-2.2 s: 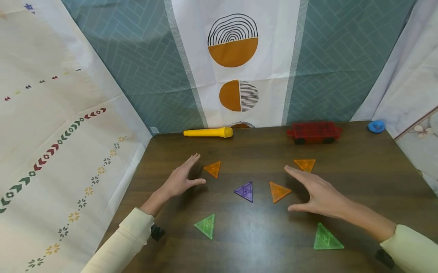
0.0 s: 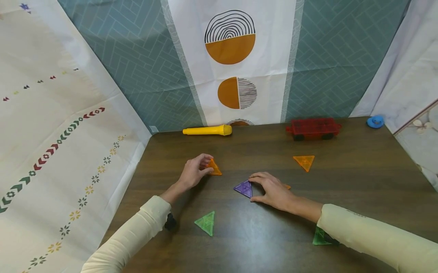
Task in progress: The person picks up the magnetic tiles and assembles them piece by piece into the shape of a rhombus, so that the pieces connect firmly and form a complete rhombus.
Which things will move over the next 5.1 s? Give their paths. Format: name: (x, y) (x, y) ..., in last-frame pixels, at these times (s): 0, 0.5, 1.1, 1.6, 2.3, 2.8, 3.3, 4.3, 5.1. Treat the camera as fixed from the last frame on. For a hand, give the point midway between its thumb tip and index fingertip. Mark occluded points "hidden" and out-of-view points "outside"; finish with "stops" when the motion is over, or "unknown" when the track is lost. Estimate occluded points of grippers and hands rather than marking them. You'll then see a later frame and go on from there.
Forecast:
orange triangular magnetic tile: (214, 168) (218, 166) (230, 168) (238, 174) (242, 178) stops
left hand: (210, 165) (214, 162) (227, 165) (234, 171) (238, 176) (238, 178) (235, 177) (226, 170) (216, 199)

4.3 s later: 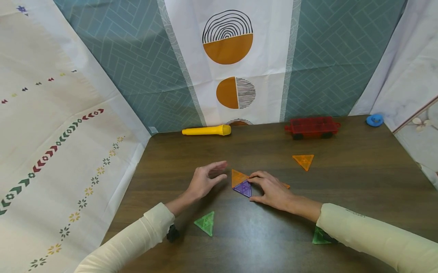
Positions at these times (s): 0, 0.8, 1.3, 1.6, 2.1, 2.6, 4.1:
green triangular magnetic tile: (207, 223) (207, 223) (207, 223) (207, 223) (206, 224) (209, 221) (234, 194)
left hand: (225, 170) (215, 199) (211, 220) (209, 225) (209, 225) (208, 217) (229, 191)

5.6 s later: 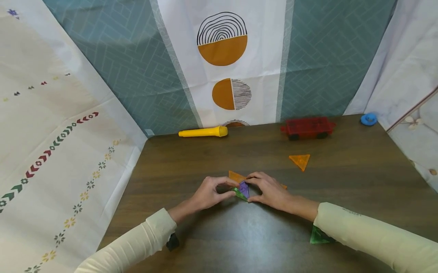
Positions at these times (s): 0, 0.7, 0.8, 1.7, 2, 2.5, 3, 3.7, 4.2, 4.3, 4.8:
left hand: (235, 191) (227, 172) (228, 173) (229, 173) (231, 174) (232, 175) (234, 181) (234, 182) (234, 183) (234, 185) (236, 188)

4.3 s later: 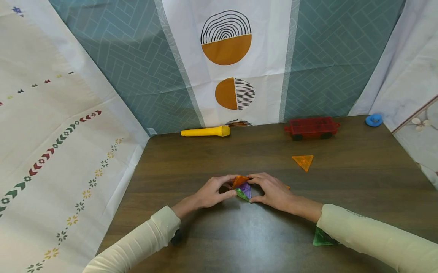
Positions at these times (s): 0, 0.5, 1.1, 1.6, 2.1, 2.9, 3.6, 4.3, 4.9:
left hand: (236, 185) (238, 188) (238, 187) (239, 188) (239, 188) (238, 189) (235, 178) (256, 178) (277, 207)
right hand: (246, 192) (246, 192) (245, 193) (243, 192) (244, 195) (249, 188) (282, 164) (305, 161) (305, 161)

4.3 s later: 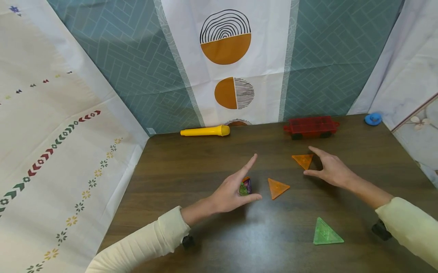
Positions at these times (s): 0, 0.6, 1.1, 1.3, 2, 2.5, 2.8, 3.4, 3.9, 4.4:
orange triangular magnetic tile: (303, 161) (303, 161) (304, 159) (304, 159) (301, 160) (298, 167) (294, 169) (285, 172) (280, 177) (279, 177)
left hand: (256, 177) (277, 206) unknown
right hand: (304, 160) (305, 160) (304, 160) (303, 162) (300, 163) (296, 164) (292, 166) (283, 170) (278, 174) (277, 177)

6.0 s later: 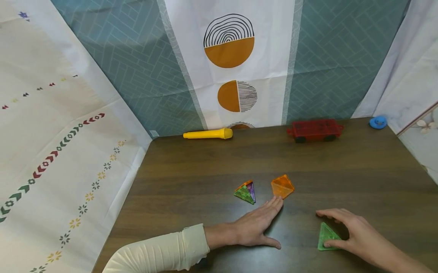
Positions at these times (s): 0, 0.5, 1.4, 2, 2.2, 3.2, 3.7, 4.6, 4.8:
green triangular magnetic tile: (328, 237) (328, 238) (327, 234) (320, 218) (317, 215) (294, 203) (286, 198) stops
right hand: (318, 230) (322, 231) (323, 231) (318, 214) (317, 213) (294, 202) (286, 198) (294, 182) (291, 181)

